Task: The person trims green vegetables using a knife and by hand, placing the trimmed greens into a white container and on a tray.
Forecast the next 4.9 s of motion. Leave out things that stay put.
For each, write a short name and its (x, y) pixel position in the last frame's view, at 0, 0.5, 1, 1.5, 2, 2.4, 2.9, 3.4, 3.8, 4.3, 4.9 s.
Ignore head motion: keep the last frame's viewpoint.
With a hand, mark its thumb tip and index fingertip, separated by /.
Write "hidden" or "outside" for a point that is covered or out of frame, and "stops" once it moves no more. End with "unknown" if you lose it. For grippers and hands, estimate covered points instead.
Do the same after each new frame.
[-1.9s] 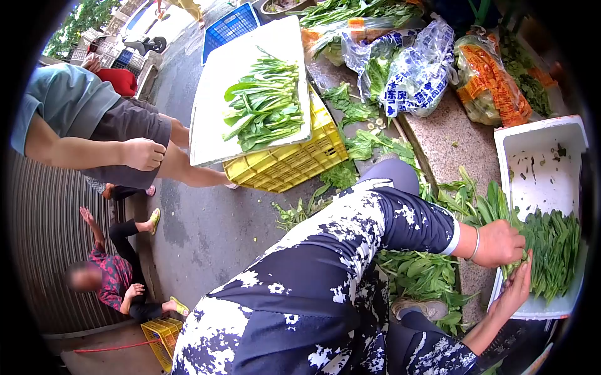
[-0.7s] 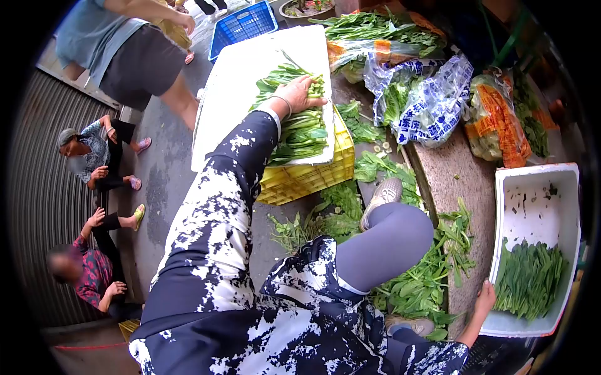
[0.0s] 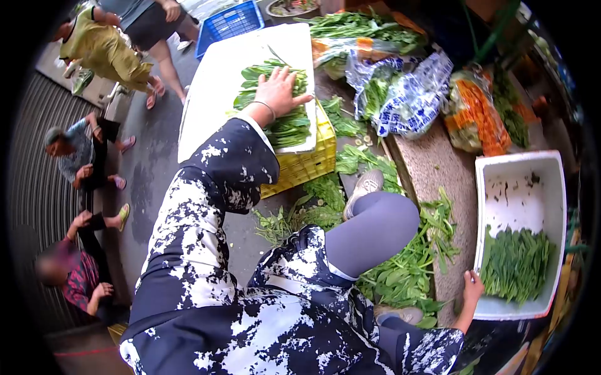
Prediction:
small knife with orange handle: hidden hidden hidden (282, 42) (285, 45) (325, 30) (456, 136) hidden hidden hidden hidden
yellowed leaf with stalk: hidden hidden (261, 69) (266, 54) (271, 53) (306, 55) (425, 130) hidden hidden hidden hidden
left hand: (311, 98)/(293, 72) (306, 112)/(293, 87) (306, 113)/(294, 89) (307, 111)/(293, 88) (308, 113)/(296, 86) (309, 115)/(295, 89) (309, 117)/(298, 86) (405, 140)/(417, 110) (482, 258)/(492, 249) (480, 260)/(486, 254) unknown
right hand: (466, 273)/(472, 271) (432, 143)/(429, 137) (257, 74)/(263, 70) (269, 54)/(275, 54) (275, 56)/(279, 56) (307, 36)/(313, 37) (445, 127)/(443, 130) (485, 277)/(483, 277) (500, 289)/(504, 288) (486, 279)/(489, 281) (480, 287)/(483, 285)

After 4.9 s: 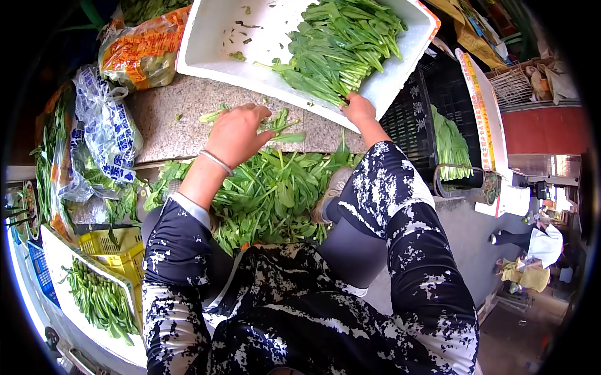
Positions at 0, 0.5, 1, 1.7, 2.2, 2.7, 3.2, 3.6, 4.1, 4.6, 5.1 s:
small knife with orange handle: hidden (363, 97) (355, 116) (317, 129) (318, 138) (318, 134) (347, 103) (362, 86) (376, 114) (334, 108) (300, 115)
bunch of leafy greens: (319, 89) (323, 91) (291, 134) (281, 131) (283, 140) (284, 138) (255, 130) (257, 132) (271, 135) (263, 127) (261, 131)
right hand: (346, 107)/(347, 100) (348, 103)/(351, 101) (332, 119)/(326, 114) (318, 137)/(310, 114) (317, 141)/(304, 127) (319, 133)/(306, 131) (340, 95)/(346, 88) (343, 91)/(349, 90) (372, 84)/(371, 85) (319, 104)/(306, 113) (301, 118)/(296, 108)

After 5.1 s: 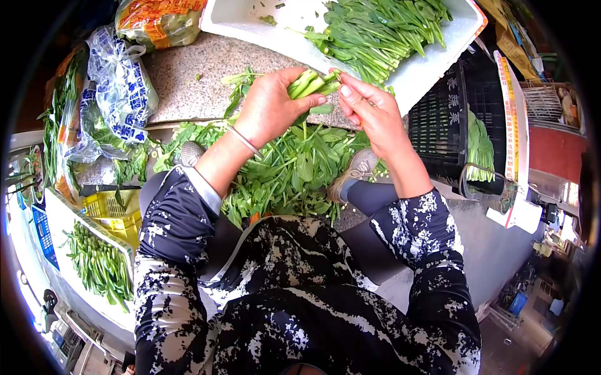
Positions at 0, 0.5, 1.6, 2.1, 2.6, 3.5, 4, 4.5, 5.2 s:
small knife with orange handle: (341, 84) (343, 84) (322, 101) (341, 116) (333, 120) (349, 97) (350, 87) (437, 42) (446, 36)
bunch of leafy greens: (293, 97) (281, 108) (216, 93) (291, 115) (294, 122) (310, 100) (306, 103) (291, 93) (282, 91)
left hand: (322, 101)/(313, 84) (318, 96)/(313, 88) (246, 48)/(239, 47) (307, 126)/(302, 103) (327, 114)/(328, 108) (325, 103)/(318, 87) (341, 91)/(337, 81) (326, 78)/(321, 66) (318, 76)/(313, 68)
right hand: (343, 87)/(336, 77) (347, 88)/(346, 75) (314, 108)/(319, 103) (324, 123)/(324, 117) (339, 116)/(329, 98) (338, 99)/(336, 94) (355, 84)/(341, 93) (426, 38)/(452, 40) (433, 28)/(441, 28)

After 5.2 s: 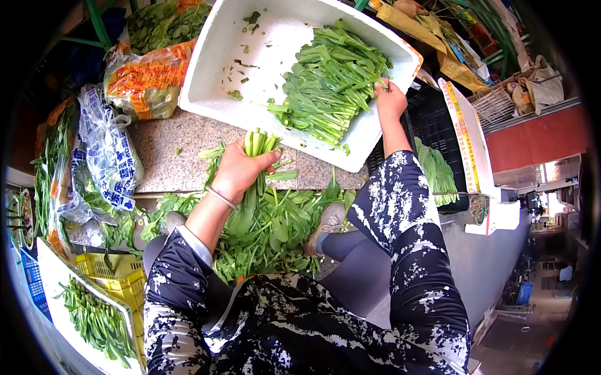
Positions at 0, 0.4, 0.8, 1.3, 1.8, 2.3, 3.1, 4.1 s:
small knife with orange handle: (386, 87) (427, 93) (336, 156) (313, 157) (313, 156) (319, 160) (328, 156) (371, 105)
bunch of leafy greens: (254, 171) (256, 172) (277, 172) (265, 184) (262, 189) (263, 193) (267, 197) (266, 192)
left hand: (279, 156)/(274, 149) (278, 156)/(274, 151) (296, 178)/(288, 151) (289, 172)/(283, 163) (286, 179)/(281, 168) (286, 186)/(279, 175) (293, 182)/(291, 172) (284, 180)/(280, 165)
right hand: (374, 83)/(381, 81) (417, 81)/(415, 82) (317, 158)/(319, 156) (317, 162)/(305, 151) (318, 161)/(314, 143) (316, 159)/(316, 143) (303, 163)/(301, 146) (364, 104)/(369, 97)

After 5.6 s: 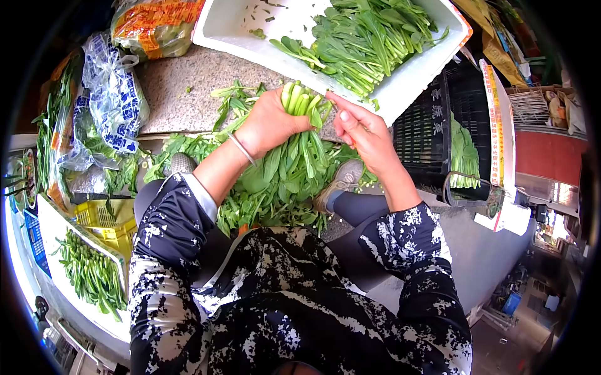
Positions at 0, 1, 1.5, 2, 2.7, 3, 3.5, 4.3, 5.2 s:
small knife with orange handle: (338, 112) hidden hidden (350, 85) (315, 113) (309, 106) (310, 123) (314, 90) (394, 75)
bunch of leafy greens: (293, 136) (246, 102) (251, 98) (268, 104) (278, 123) (280, 127) (266, 132) (283, 135) (277, 128)
left hand: (318, 121)/(313, 110) (251, 96)/(244, 83) (257, 98)/(252, 89) (273, 104)/(271, 89) (283, 123)/(284, 111) (293, 130)/(294, 115) (283, 121)/(291, 100) (296, 110)/(305, 100) (292, 123)/(289, 108)
right hand: (340, 112)/(327, 99) (287, 57)/(288, 50) (324, 51)/(325, 54) (330, 90)/(325, 96) (306, 98)/(299, 104) (305, 103)/(299, 113) (313, 119)/(323, 107) (314, 91)/(315, 90) (386, 73)/(391, 73)

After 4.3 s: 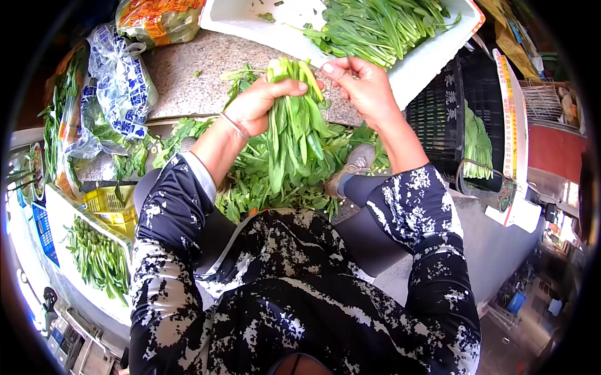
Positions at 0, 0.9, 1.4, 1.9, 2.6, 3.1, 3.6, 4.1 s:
small knife with orange handle: (325, 67) (407, 58) (390, 63) (352, 78) (410, 40) (412, 40) (367, 85) (388, 72)
bunch of leafy greens: (293, 112) (287, 107) (310, 100) (315, 105) (307, 102) (298, 90) (325, 122) (313, 118)
left hand: (306, 87)/(316, 77) (303, 101)/(299, 86) (312, 99)/(317, 83) (336, 100)/(334, 79) (329, 93)/(334, 59) (317, 82)/(318, 65) (320, 121)/(335, 102) (333, 121)/(343, 97)
right hand: (325, 68)/(326, 68) (398, 57)/(404, 56) (379, 67)/(383, 64) (361, 79)/(343, 66) (397, 39)/(411, 36) (403, 40)/(406, 42) (354, 99)/(358, 107) (372, 68)/(360, 76)

